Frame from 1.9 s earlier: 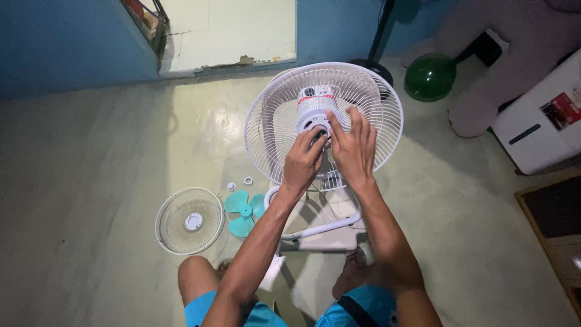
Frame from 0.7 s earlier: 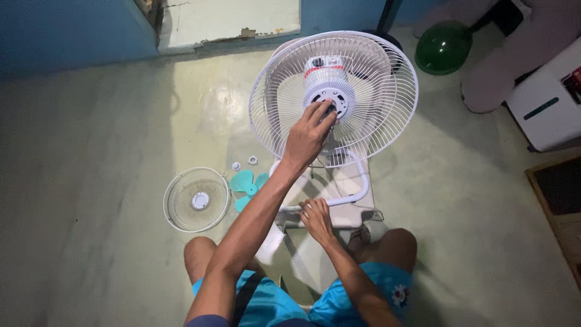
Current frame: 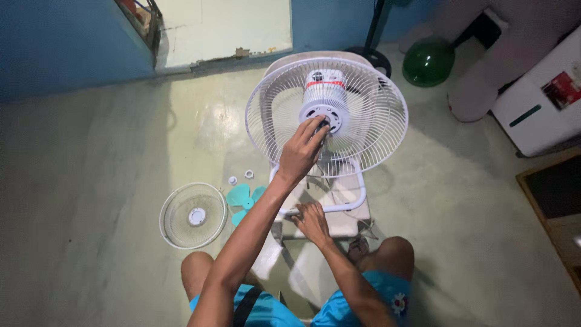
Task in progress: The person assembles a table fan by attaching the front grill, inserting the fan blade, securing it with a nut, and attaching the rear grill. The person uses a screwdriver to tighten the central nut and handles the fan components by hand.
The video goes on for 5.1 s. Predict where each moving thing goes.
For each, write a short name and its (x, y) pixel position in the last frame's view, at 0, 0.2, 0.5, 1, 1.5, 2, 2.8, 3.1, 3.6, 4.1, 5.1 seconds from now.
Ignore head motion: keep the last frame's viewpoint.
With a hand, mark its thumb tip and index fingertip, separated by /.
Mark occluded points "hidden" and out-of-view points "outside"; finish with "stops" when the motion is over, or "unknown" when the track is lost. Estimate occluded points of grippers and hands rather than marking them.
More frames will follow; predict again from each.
white table fan with wire rear grill: (325, 123) (324, 124) (327, 123) (328, 121) (327, 122) (329, 123) (338, 119) (336, 122) (337, 123) (337, 115) (332, 121)
left hand: (321, 141)/(326, 127) (319, 142)/(323, 126) (320, 140)/(319, 124) (328, 142)/(327, 130) (328, 138)/(322, 132) (318, 134)/(328, 143) (259, 188)/(259, 182) (280, 160)/(274, 146) (287, 162)/(287, 154) (282, 154)/(280, 144) (281, 141)/(287, 140)
right hand: (293, 218)/(297, 204) (299, 216)/(302, 204) (323, 185)/(323, 179) (330, 132)/(333, 106) (331, 138)/(345, 112) (351, 135)/(359, 117) (378, 169)/(389, 166) (396, 144)/(407, 137) (406, 139)/(407, 134) (382, 146)/(401, 135) (325, 141)/(327, 135)

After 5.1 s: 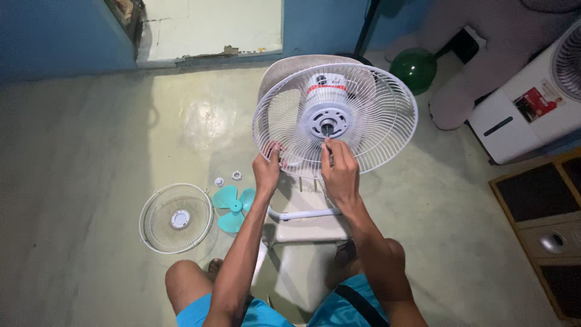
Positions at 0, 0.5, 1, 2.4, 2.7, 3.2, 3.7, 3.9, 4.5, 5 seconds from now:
left hand: (276, 145)/(281, 145) (276, 146)/(280, 143) (278, 148)/(281, 146) (326, 147)/(330, 118) (321, 153)/(321, 127) (298, 215)/(295, 200) (235, 213)/(228, 206) (209, 195)/(202, 187) (199, 175)/(195, 169) (198, 172)/(193, 167)
right hand: (325, 148)/(327, 142) (323, 149)/(325, 144) (321, 150)/(325, 144) (325, 152)/(329, 145) (325, 151)/(330, 143) (324, 151)/(335, 139) (279, 201)/(283, 194) (253, 194)/(255, 190) (240, 166)/(237, 171) (239, 169)/(242, 161)

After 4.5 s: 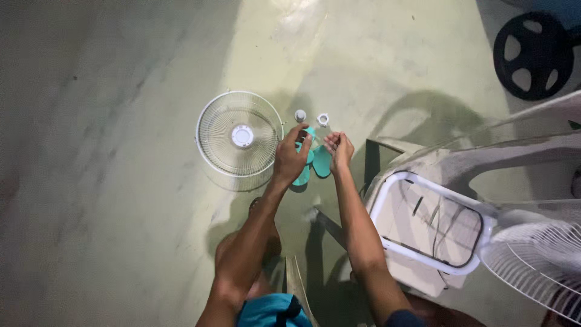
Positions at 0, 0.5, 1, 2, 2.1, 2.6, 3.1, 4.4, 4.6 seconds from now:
white table fan with wire rear grill: (513, 254) (513, 254) (513, 254) (513, 254) (513, 254) (513, 254) (513, 254) (510, 172) (510, 174)
white plastic ring nut: (323, 119) (323, 119) (330, 113) (340, 179) (356, 200) (543, 307) outside outside outside
left hand: (309, 136)/(305, 124) (310, 132)/(305, 120) (317, 138)/(311, 135) (313, 154)/(307, 151) (323, 164)/(318, 160) (469, 259)/(472, 254) outside (394, 262)/(404, 253) (393, 263)/(403, 253)
right hand: (342, 130)/(334, 131) (331, 123)/(338, 114) (326, 119)/(328, 104) (332, 192)/(347, 176) (346, 213)/(366, 194) (523, 315)/outside outside outside outside

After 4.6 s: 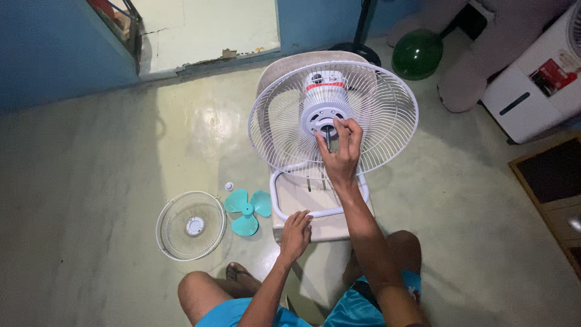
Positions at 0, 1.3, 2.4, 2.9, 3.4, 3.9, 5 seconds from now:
right hand: (316, 135)/(336, 119) (315, 138)/(340, 129) (333, 137)/(340, 113) (327, 140)/(341, 124) (320, 140)/(341, 122) (332, 140)/(336, 114) (325, 141)/(342, 121)

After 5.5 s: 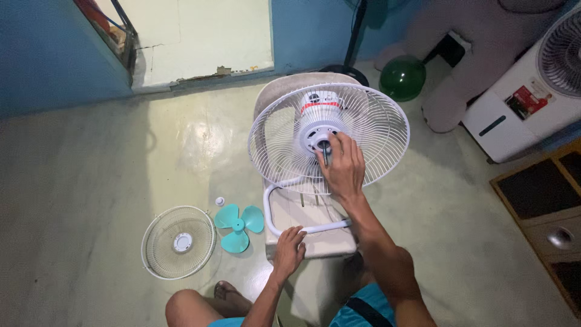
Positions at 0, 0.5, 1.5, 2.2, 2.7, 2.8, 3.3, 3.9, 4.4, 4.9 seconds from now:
left hand: (302, 245)/(304, 232) (302, 245)/(304, 232) (283, 202)/(267, 188) (284, 185)/(284, 175) (286, 188)/(285, 178) (288, 188)/(285, 176) (293, 181)/(289, 172) stops
right hand: (317, 152)/(331, 134) (316, 158)/(333, 136) (321, 155)/(325, 131) (324, 156)/(334, 135) (313, 153)/(321, 132) (313, 152)/(323, 133) (309, 143)/(332, 147) (308, 148)/(333, 138) (313, 154)/(334, 138) (313, 147)/(331, 152)

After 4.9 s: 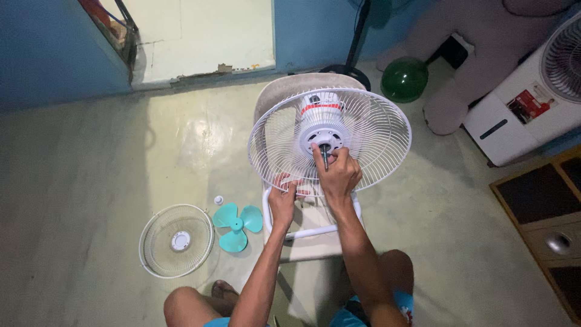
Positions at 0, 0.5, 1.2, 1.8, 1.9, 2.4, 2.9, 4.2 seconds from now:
right hand: (314, 148)/(332, 154) (313, 149)/(334, 141) (315, 155)/(326, 134) (311, 144)/(333, 152) (312, 144)/(334, 152) (321, 156)/(335, 138) (315, 150)/(336, 144) (313, 152)/(332, 138)

